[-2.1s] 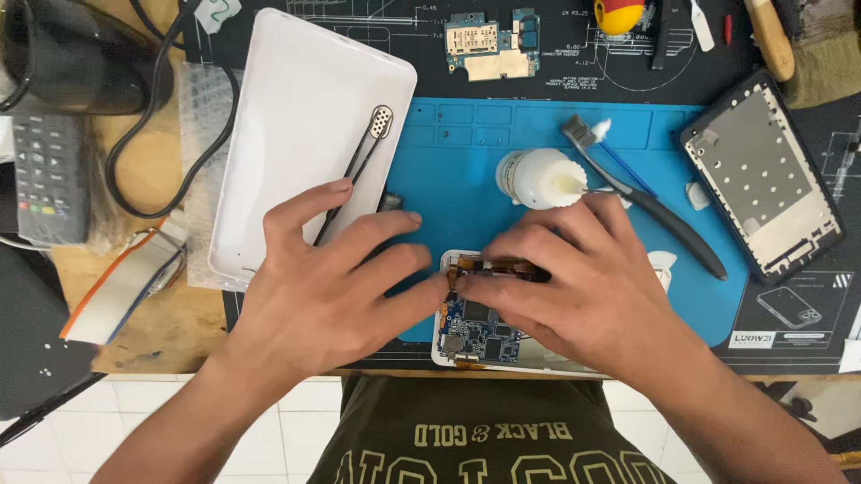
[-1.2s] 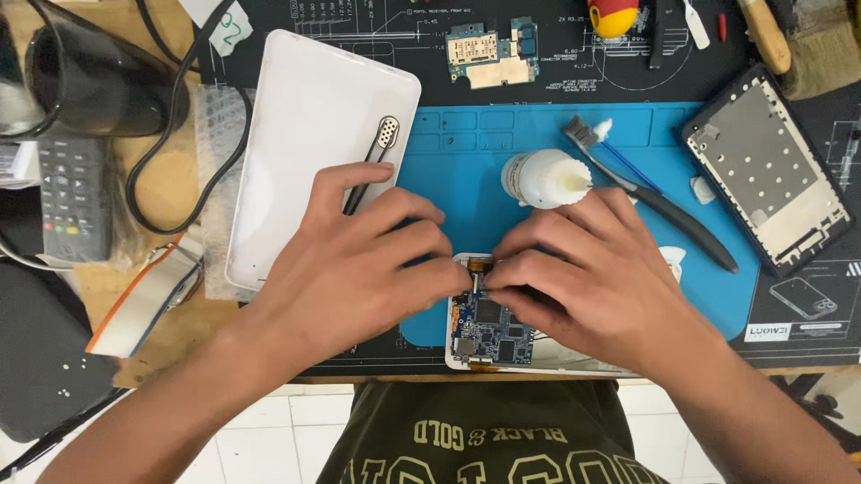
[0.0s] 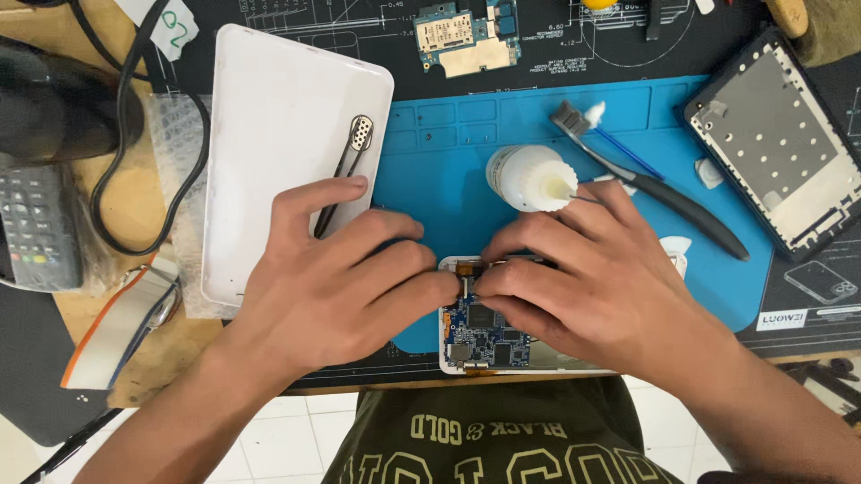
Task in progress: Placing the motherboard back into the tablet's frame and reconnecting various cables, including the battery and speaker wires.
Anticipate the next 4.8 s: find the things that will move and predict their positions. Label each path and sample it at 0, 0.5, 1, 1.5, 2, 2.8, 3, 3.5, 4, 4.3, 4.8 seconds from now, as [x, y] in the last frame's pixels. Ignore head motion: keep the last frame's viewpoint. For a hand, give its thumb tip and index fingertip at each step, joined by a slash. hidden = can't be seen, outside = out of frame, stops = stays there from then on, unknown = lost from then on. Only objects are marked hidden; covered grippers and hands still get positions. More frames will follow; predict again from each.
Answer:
left hand: [448, 255]/[435, 291] [460, 276]/[429, 285] [417, 241]/[424, 295] [436, 251]/[434, 299] [447, 295]/[440, 303] [466, 320]/[412, 312] [463, 323]/[420, 306] [445, 297]/[430, 299] [442, 281]/[425, 302] [439, 278]/[430, 304] [436, 285]/[430, 307]
right hand: [478, 299]/[487, 296] [481, 300]/[465, 294] [480, 305]/[486, 302] [474, 302]/[486, 303] [473, 301]/[488, 303] [476, 306]/[478, 300] [480, 312]/[459, 302] [483, 307]/[468, 304] [477, 298]/[481, 288] [472, 297]/[476, 286] [474, 300]/[474, 295]

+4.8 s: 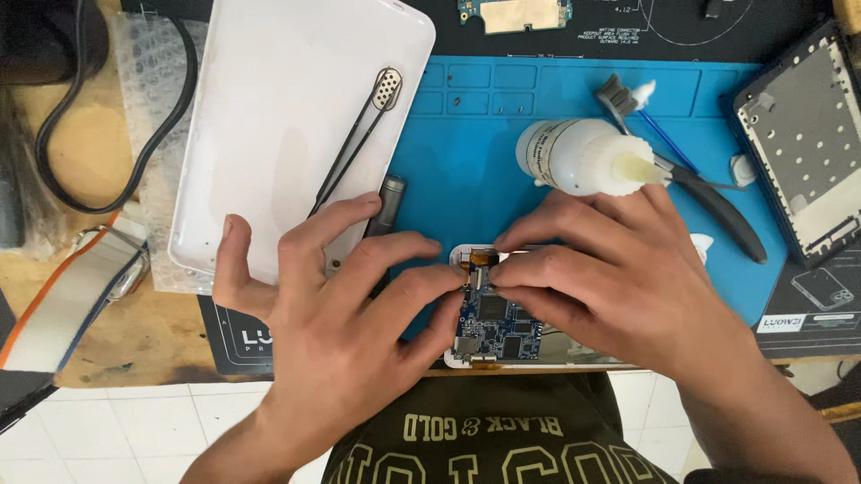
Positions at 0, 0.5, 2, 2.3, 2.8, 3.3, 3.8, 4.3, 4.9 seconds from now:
open white tablet with blue motherboard: [572, 309] [562, 309] [470, 377] [455, 436] [424, 366] [447, 304] [445, 321] [354, 342] [309, 373]
left hand: [459, 271]/[449, 294] [467, 387]/[492, 272] outside/[334, 461] outside outside outside [333, 381]/[454, 305] outside/[390, 222] outside/[404, 275]
right hand: [496, 289]/[498, 284] [505, 371]/[523, 282] [558, 422]/[532, 376] [566, 435]/[528, 379] [548, 448]/[485, 353] [560, 358]/[491, 249] [581, 431]/[539, 387] outside/[521, 330] outside/[509, 339]

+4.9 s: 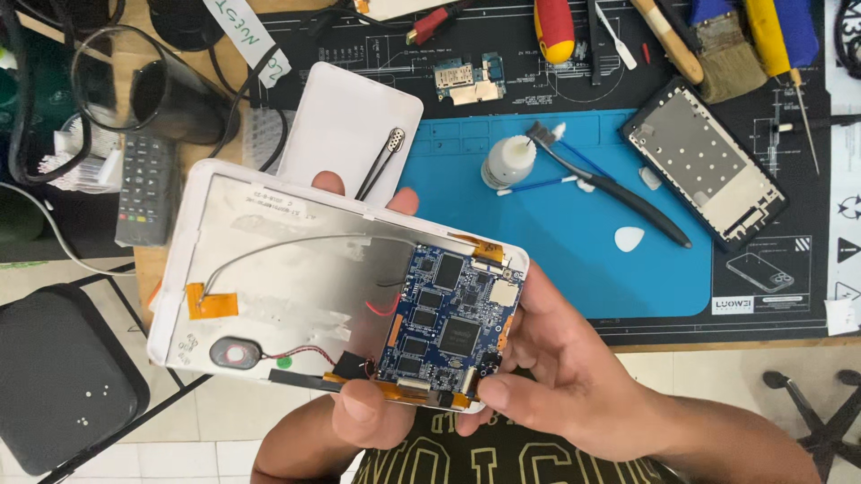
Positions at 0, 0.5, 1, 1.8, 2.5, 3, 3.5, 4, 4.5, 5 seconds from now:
open white tablet with blue motherboard: [336, 286] [333, 301] [339, 299] [357, 284] [365, 275] [372, 276] [367, 289] [375, 267] [383, 262] [390, 260]
left hand: [364, 393]/[398, 228] [368, 397]/[375, 254] [399, 398]/[462, 345] [426, 369]/[375, 217] [448, 354]/[447, 235] [454, 348]/[433, 228] [455, 353]/[433, 234] [429, 333]/[451, 235] [439, 327]/[449, 228] [441, 329]/[437, 241]
right hand: [482, 389]/[463, 257] [488, 375]/[467, 257] [503, 380]/[464, 270] [506, 375]/[471, 277] [503, 363]/[472, 267] [501, 362]/[477, 269] [495, 363]/[472, 273] [507, 368]/[478, 272] [509, 367]/[482, 272] [503, 370]/[483, 277]

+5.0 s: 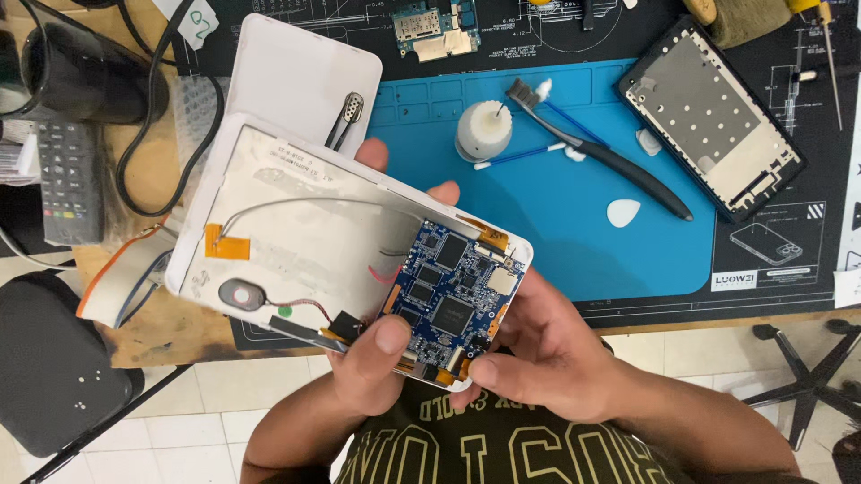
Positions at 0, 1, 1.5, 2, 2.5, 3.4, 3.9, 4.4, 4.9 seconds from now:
open white tablet with blue motherboard: [347, 253] [313, 282] [312, 262] [270, 334] [279, 322] [314, 281] [335, 243] [349, 226] [350, 225]
left hand: [405, 334]/[405, 224] [406, 338]/[376, 211] [389, 321]/[357, 200] [294, 326]/[274, 250] [426, 357]/[409, 262] [447, 354]/[430, 318] [469, 319]/[460, 284] [464, 324]/[444, 271] [460, 325]/[441, 274]
right hand: [478, 373]/[458, 264] [467, 353]/[458, 280] [485, 343]/[505, 309] [475, 333]/[489, 329] [473, 328]/[496, 312] [484, 313]/[501, 216] [484, 315]/[512, 275] [485, 321]/[515, 289] [484, 323]/[506, 284]

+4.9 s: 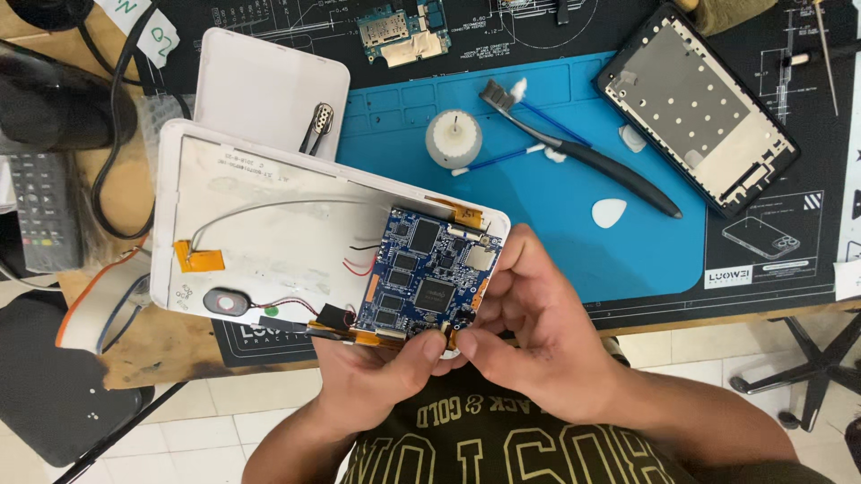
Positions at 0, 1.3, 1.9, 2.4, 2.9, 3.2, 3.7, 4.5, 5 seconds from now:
open white tablet with blue motherboard: [323, 245] [309, 265] [302, 254] [298, 252] [317, 242] [321, 237] [304, 260] [305, 250] [288, 261]
left hand: [442, 340]/[423, 288] [451, 344]/[438, 293] [436, 343]/[413, 289] [433, 358]/[402, 287] [427, 357]/[377, 275] [429, 359]/[381, 274] [451, 358]/[446, 317] [439, 356]/[420, 293] [437, 350]/[428, 303]
right hand: [462, 343]/[486, 299] [460, 335]/[476, 287] [454, 340]/[492, 303] [454, 351]/[485, 304] [460, 355]/[472, 307] [459, 356]/[465, 299] [460, 344]/[461, 271] [455, 348]/[474, 295] [445, 346]/[449, 282]

